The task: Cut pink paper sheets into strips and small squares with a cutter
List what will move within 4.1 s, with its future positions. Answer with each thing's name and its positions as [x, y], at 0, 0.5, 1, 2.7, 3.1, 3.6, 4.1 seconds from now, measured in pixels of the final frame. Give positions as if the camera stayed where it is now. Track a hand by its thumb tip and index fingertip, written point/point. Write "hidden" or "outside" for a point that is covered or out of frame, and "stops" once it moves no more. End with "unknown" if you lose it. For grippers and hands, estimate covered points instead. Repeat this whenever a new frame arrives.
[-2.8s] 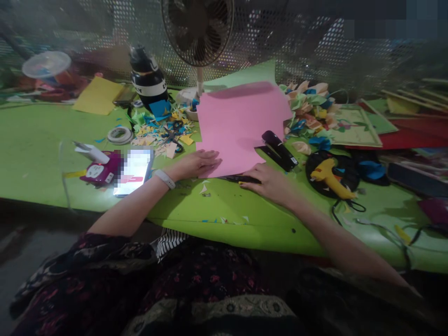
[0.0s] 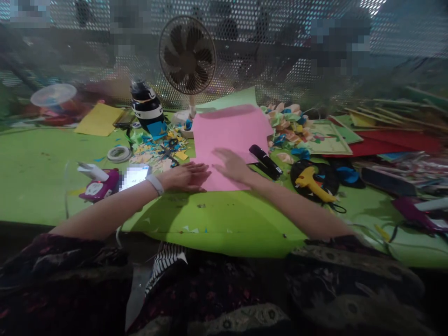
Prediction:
stack of large pink sheets: [231, 133] [235, 130] [238, 127] [230, 130] [229, 126] [236, 105] [234, 112]
left hand: [203, 190]/[211, 173] [206, 190]/[212, 171] [207, 190]/[215, 176] [227, 154]/[232, 135] [228, 148]/[231, 130] [229, 141]/[234, 117] [223, 137]/[227, 118]

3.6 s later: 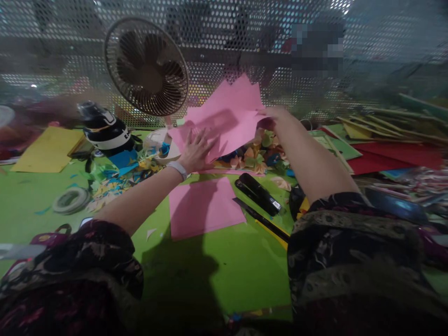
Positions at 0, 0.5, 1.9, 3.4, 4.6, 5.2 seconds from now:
stack of large pink sheets: [218, 123] [217, 132] [216, 131] [214, 154] stops
small pink paper rectangle: [206, 207] [206, 207] [206, 207] [201, 203] [209, 233] [212, 239]
left hand: [214, 164]/[217, 135] [207, 159]/[210, 136] [188, 150]/[198, 143] [203, 226]/[208, 198] [195, 246]/[203, 239] [211, 268]/[223, 238]

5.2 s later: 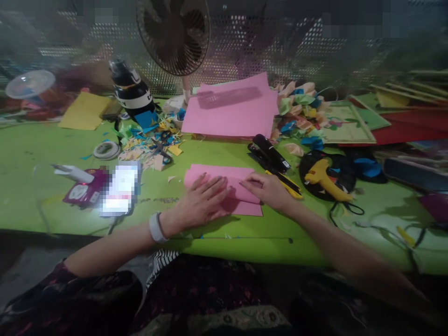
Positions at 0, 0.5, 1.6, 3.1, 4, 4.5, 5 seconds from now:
left hand: [222, 212]/[234, 187] [226, 220]/[234, 186] [227, 223]/[231, 187] [224, 223]/[231, 187] [198, 216]/[199, 180] [203, 214]/[199, 178] [202, 213]/[197, 179]
right hand: [240, 182]/[242, 187] [232, 218]/[231, 193] [230, 229]/[231, 192] [227, 233]/[227, 194] [253, 223]/[253, 194] [201, 187]/[212, 193] unknown

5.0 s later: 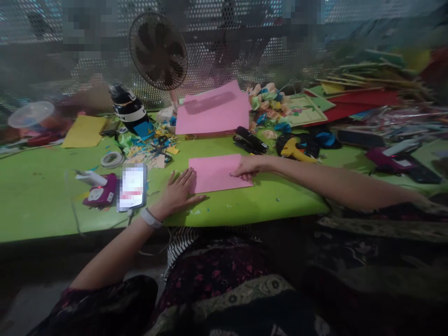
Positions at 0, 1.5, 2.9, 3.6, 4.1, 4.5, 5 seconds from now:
small pink paper rectangle: [220, 174] [218, 174] [207, 170] stops
left hand: [206, 197]/[197, 172] [199, 181]/[182, 182] [222, 183]/[218, 164] stops

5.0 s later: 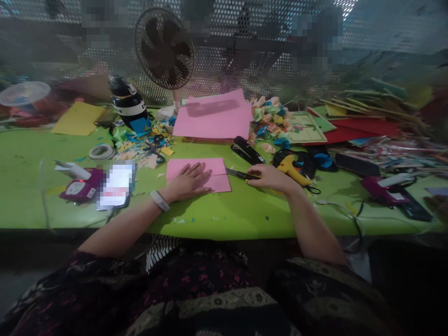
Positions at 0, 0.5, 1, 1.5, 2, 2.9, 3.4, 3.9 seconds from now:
yellow and black box cutter: [251, 177] [248, 174] [248, 175] [244, 175] [235, 176] [232, 177] [231, 176] [227, 174]
left hand: [211, 190]/[211, 170] [210, 189]/[212, 171] [210, 189]/[212, 171] [211, 189]/[213, 171] [212, 190]/[209, 169] [213, 188]/[211, 167] [212, 183]/[211, 166] [186, 167]/[189, 166]
right hand: [248, 182]/[245, 178] [239, 178]/[230, 170] [239, 179]/[232, 172] [236, 179]/[229, 173] [232, 181]/[226, 176] [227, 180]/[221, 176] [225, 179]/[220, 175] [223, 179]/[215, 173]

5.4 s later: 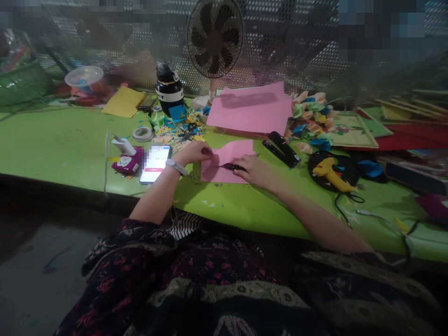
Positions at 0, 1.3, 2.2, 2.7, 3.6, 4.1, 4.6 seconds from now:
yellow and black box cutter: [239, 168] [226, 182] stops
pink paper strip: hidden hidden [233, 158] [232, 158] [247, 148] [255, 151] [255, 151]
left hand: [207, 157]/[212, 157] [211, 158]/[212, 156] [215, 158]/[216, 155] [220, 167]/[218, 149] [224, 156]/[226, 144] [226, 176]/[229, 156] [227, 177]/[228, 155]
right hand: [233, 171]/[226, 165] [222, 184]/[216, 180] [242, 169]/[239, 157] unknown

